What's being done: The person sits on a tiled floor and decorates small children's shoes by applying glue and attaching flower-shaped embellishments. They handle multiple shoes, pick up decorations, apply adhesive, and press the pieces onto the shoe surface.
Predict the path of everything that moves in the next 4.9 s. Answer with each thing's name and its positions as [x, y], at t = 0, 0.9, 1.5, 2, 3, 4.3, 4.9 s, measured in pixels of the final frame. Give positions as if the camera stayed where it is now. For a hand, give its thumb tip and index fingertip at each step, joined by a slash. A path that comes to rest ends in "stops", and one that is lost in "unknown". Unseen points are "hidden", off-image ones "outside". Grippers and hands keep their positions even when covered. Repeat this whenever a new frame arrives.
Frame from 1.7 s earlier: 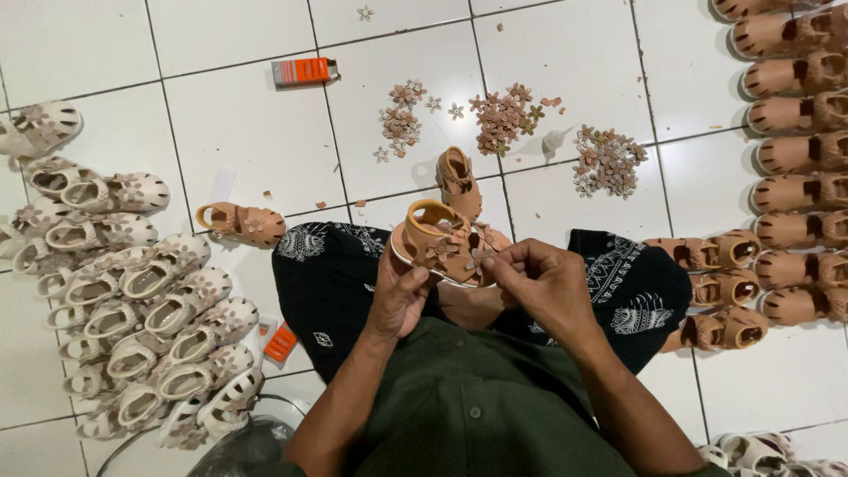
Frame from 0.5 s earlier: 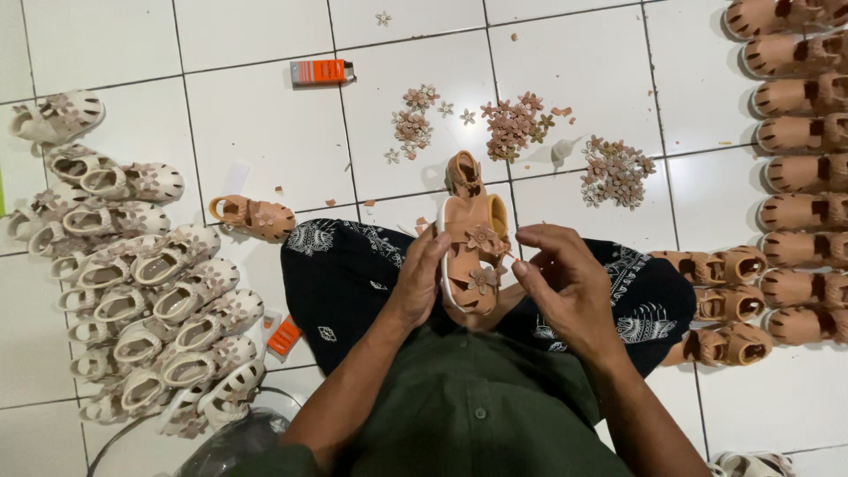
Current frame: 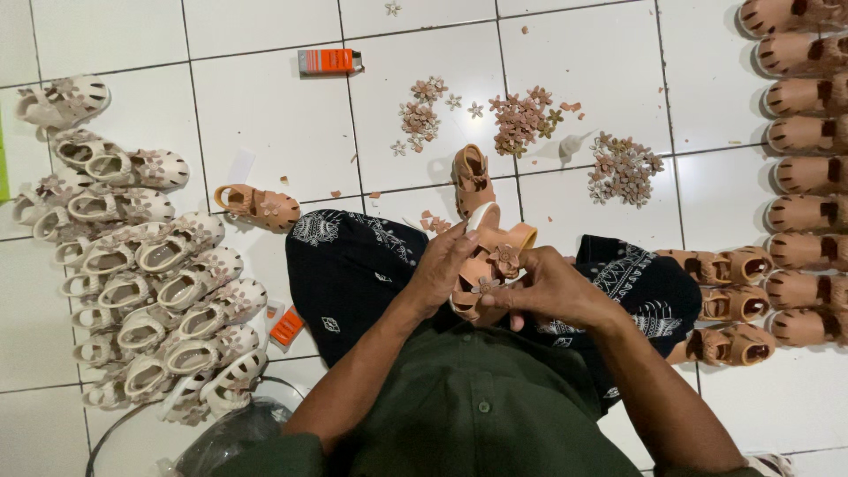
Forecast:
tan sandal with flower decorations: [488, 262] [487, 276] [494, 272] [495, 274] [465, 223] [476, 234] [447, 192]
left hand: [473, 235]/[495, 224] [476, 241]/[494, 260] [479, 248]/[488, 227] [480, 241]/[499, 245] [417, 208]/[458, 192] [450, 265]/[448, 220] [439, 224]/[426, 193]
right hand: [491, 299]/[490, 282] [475, 298]/[480, 308] [485, 291]/[480, 286] [481, 288]/[477, 287] [504, 266]/[501, 255] [520, 223]/[512, 207] [567, 129]/[590, 125]

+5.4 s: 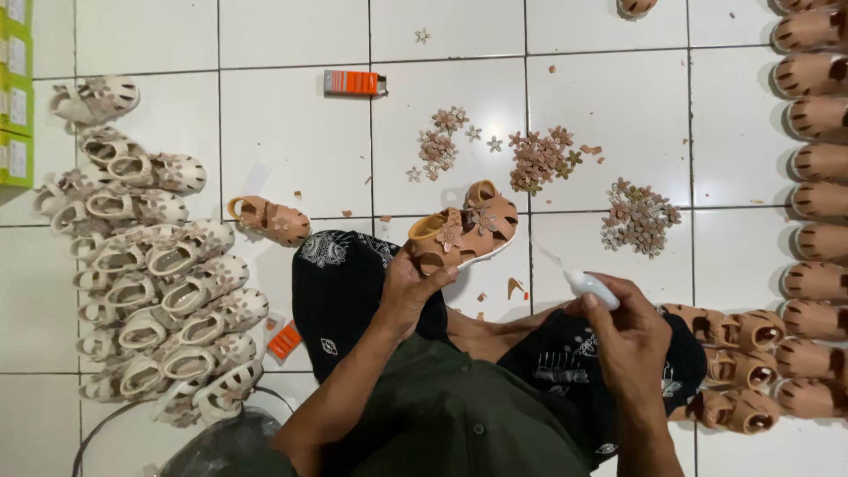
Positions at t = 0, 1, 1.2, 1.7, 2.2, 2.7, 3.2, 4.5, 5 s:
tan sandal with flower decorations: [464, 232] [470, 259] [471, 259] [472, 260] [474, 261] [473, 263] [443, 255] [402, 254] [396, 239]
plain tan sandal: [482, 193] [482, 193] [482, 193] [482, 193] [482, 193] [482, 193] [482, 193] [485, 222] [533, 243]
small white glue bottle: [590, 288] [558, 328] [559, 328] [561, 328] [559, 327] [560, 330] [612, 260] [588, 200] [588, 200]
left hand: [454, 272]/[442, 235] [456, 301]/[449, 257] [457, 300]/[451, 257] [457, 300]/[450, 259] [459, 301]/[452, 260] [459, 301]/[452, 262] [431, 292]/[426, 257] [393, 286]/[385, 253] [388, 273]/[381, 245]
right hand: [586, 295]/[592, 273] [547, 336]/[562, 320] [549, 338]/[564, 321] [550, 338]/[566, 320] [547, 338]/[562, 321] [546, 339]/[561, 322] [610, 275]/[614, 257] [488, 225]/[496, 221] [539, 254]/[549, 249]

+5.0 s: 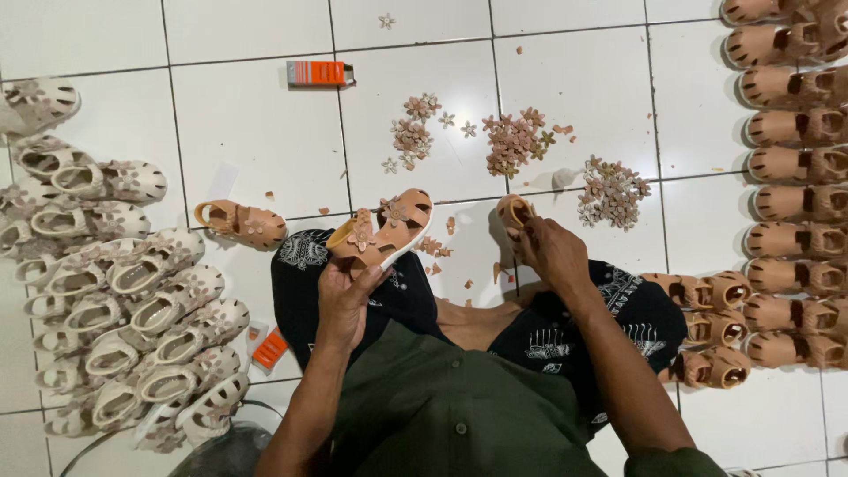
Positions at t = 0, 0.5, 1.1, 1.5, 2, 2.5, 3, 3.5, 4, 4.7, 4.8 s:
tan sandal with flower decorations: [382, 232] [376, 228] [383, 207] [415, 215] [443, 232] [448, 240] [451, 243] [453, 245] [459, 252] [461, 271] [456, 281]
plain tan sandal: [517, 225] [488, 201] [500, 202] stops
small flower embellishment: [468, 129] [468, 129] [468, 131] [504, 158] [468, 253] [459, 246] [468, 249] [471, 251] [470, 255] [457, 275] [451, 283]
left hand: [377, 268]/[366, 240] [371, 264]/[359, 233] [377, 239]/[366, 215] [408, 251]/[398, 219] [437, 271]/[426, 238] [442, 282]/[426, 241] [446, 284]/[427, 240] [448, 286]/[433, 240] [450, 290]/[437, 248] [420, 268]/[431, 246] [424, 262]/[438, 240]
right hand: [522, 236]/[531, 230] [489, 194]/[494, 183] [471, 118]/[466, 120] [511, 164]/[502, 159] [480, 260]/[472, 256] [467, 255]/[469, 259] [470, 257]/[474, 260] [473, 256]/[481, 266] [475, 263]/[491, 279] [527, 289]/[528, 272] [518, 285]/[520, 259]

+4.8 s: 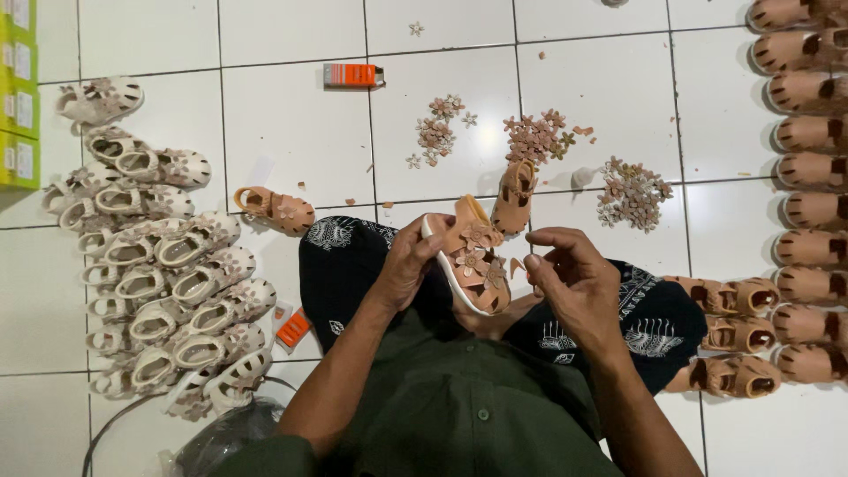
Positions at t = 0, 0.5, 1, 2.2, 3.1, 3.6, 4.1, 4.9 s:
tan sandal with flower decorations: [469, 260] [480, 276] [486, 289] [481, 262] [485, 242] [475, 241] [466, 254] [465, 246]
left hand: [439, 238]/[454, 223] [467, 261]/[474, 235] [471, 268]/[482, 256] [462, 232]/[471, 233] [470, 251]/[463, 228] [428, 220]/[472, 211] [452, 231]/[475, 226] [429, 226]/[462, 222]
right hand: [528, 261]/[531, 238] [490, 286]/[487, 276] [485, 301]/[487, 306] [519, 278]/[518, 264] [525, 260]/[530, 254] [500, 285]/[505, 256] [506, 263]/[494, 236] [470, 297]/[484, 247]

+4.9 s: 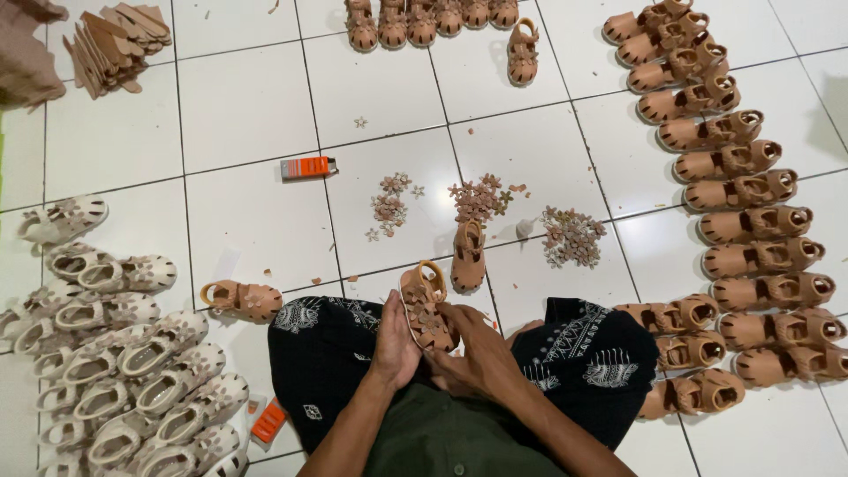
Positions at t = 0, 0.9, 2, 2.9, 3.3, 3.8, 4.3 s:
tan sandal with flower decorations: [428, 307] [593, 140] [590, 119] stops
small pile of flower embellishments: [391, 204] [391, 204] [391, 204] [391, 204] [408, 216] [416, 217] [416, 217]
left hand: [390, 294]/[422, 285] [394, 285]/[435, 289] [407, 309]/[424, 303] [359, 301]/[344, 288] [358, 299]/[343, 291] [394, 268]/[358, 241] [412, 284]/[395, 259]
right hand: [437, 355]/[443, 305] [590, 165]/[616, 134] [466, 329]/[467, 313] [342, 137]/[336, 110] [382, 216]/[380, 190] [472, 326]/[473, 301] [478, 351]/[487, 347]

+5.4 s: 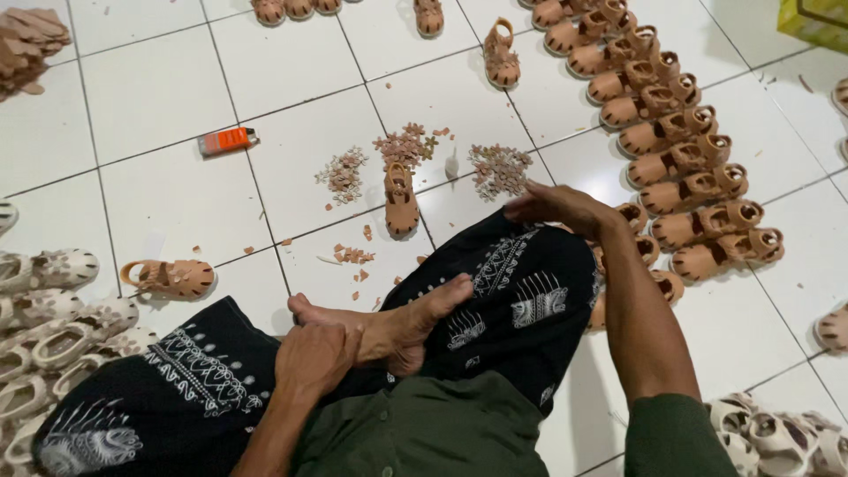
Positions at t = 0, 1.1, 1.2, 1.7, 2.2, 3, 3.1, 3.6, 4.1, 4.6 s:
plain tan sandal: [400, 199] [395, 204] [392, 207] [373, 235] [354, 202] [347, 229] [348, 225] [351, 215] stops
small white glue bottle: [452, 167] [452, 167] [452, 167] [452, 167] [455, 170] [464, 213] [466, 216] [442, 233] [435, 234] [431, 236]
left hand: [357, 332]/[332, 357] [354, 260]/[368, 267] [344, 231]/[363, 236] [338, 201]/[382, 204] [311, 167]/[360, 168] [299, 200]/[343, 194] stops
right hand: [524, 187]/[507, 210] [379, 190]/[384, 176] [378, 194]/[386, 185] [392, 198]/[400, 185] [429, 148]/[441, 142] [442, 204]/[442, 196] [441, 208]/[441, 199] [404, 222]/[407, 200] [394, 228]/[398, 204] [392, 229]/[394, 205]

